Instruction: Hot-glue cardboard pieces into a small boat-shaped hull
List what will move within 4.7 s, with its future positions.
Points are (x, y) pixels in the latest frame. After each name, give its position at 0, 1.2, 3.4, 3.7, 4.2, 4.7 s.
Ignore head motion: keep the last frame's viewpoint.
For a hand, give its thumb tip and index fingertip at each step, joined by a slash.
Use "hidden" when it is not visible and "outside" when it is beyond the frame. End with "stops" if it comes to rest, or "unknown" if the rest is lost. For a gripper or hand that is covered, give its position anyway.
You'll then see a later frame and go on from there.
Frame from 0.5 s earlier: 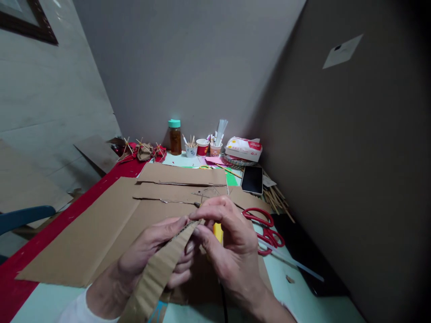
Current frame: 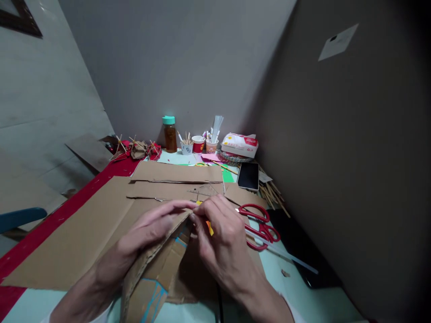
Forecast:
cardboard boat hull with blue lines: (158, 269) (157, 287) (153, 269) stops
large red-handled scissors: (248, 221) (248, 221) (238, 223) (218, 234) (212, 241) (210, 238)
left hand: (179, 212)/(192, 205) (190, 224)/(196, 226) (178, 205)/(186, 212) (179, 211)/(188, 220) (184, 221)/(193, 235) (188, 222)/(195, 236)
right hand: (197, 214)/(195, 226) (189, 217)/(186, 225) (230, 223)/(217, 198) (207, 243)/(207, 218) (210, 244)/(197, 225) (216, 238)/(199, 225)

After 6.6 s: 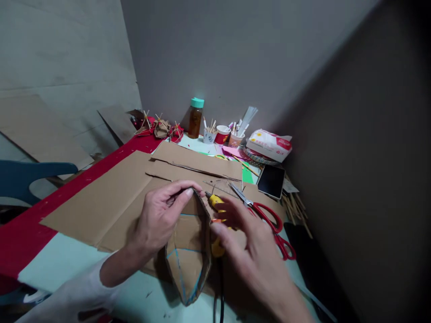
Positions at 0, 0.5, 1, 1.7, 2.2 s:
cardboard boat hull with blue lines: (189, 247) (195, 239) (202, 217) (206, 217) (201, 210)
left hand: (194, 190)/(202, 192) (196, 189)/(204, 181) (206, 197)/(204, 184) (201, 203)/(192, 188) (200, 197)/(198, 182)
right hand: (217, 220)/(220, 199) (207, 227)/(203, 216) (212, 207)/(205, 202) (211, 205)/(216, 195) (213, 202)/(221, 188)

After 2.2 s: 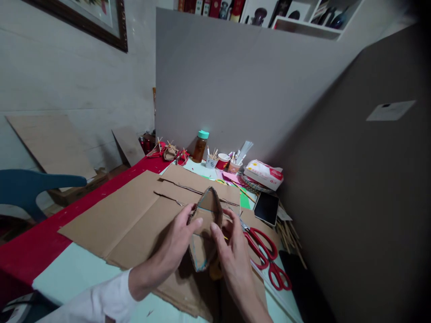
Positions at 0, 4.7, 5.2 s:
left hand: (205, 216)/(203, 204) (223, 279)/(230, 272) (223, 280)/(232, 274)

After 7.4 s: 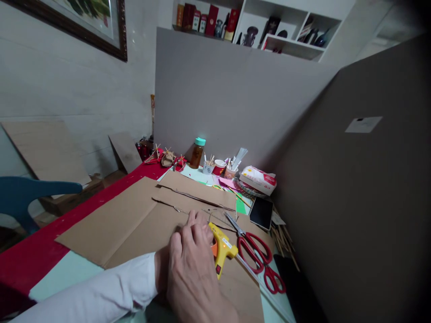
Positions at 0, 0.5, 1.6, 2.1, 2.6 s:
right hand: (181, 247)/(174, 241) (172, 253)/(164, 255) (143, 304)/(153, 294) (154, 266)/(138, 275) (176, 289)/(186, 293)

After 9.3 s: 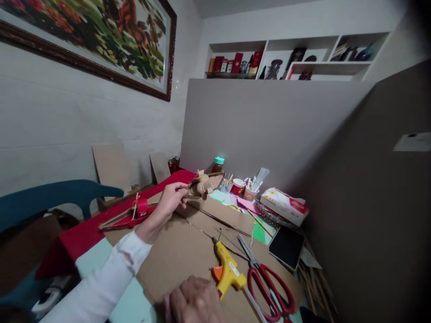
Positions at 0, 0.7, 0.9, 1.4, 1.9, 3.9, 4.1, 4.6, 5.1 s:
brown cardboard boat with mast: (204, 185) (151, 242) (147, 245) stops
red boat with mast: (131, 214) (131, 214) (131, 214) (135, 216) (138, 215) (183, 172) (183, 172) stops
left hand: (190, 187)/(188, 186) (123, 247)/(126, 248) (114, 244)/(114, 249) (112, 222)/(110, 221) (118, 222)/(117, 221) (181, 169)/(180, 171) unknown

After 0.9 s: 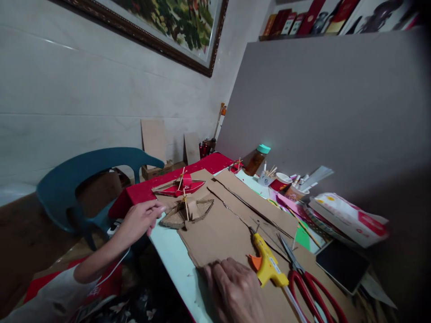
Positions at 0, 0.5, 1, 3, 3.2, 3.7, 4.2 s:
red boat with mast: (179, 187) (180, 187) (182, 187) (221, 154) stops
left hand: (163, 206)/(163, 210) (160, 188)/(158, 187) (164, 189)/(163, 188) (218, 151)/(217, 153) unknown

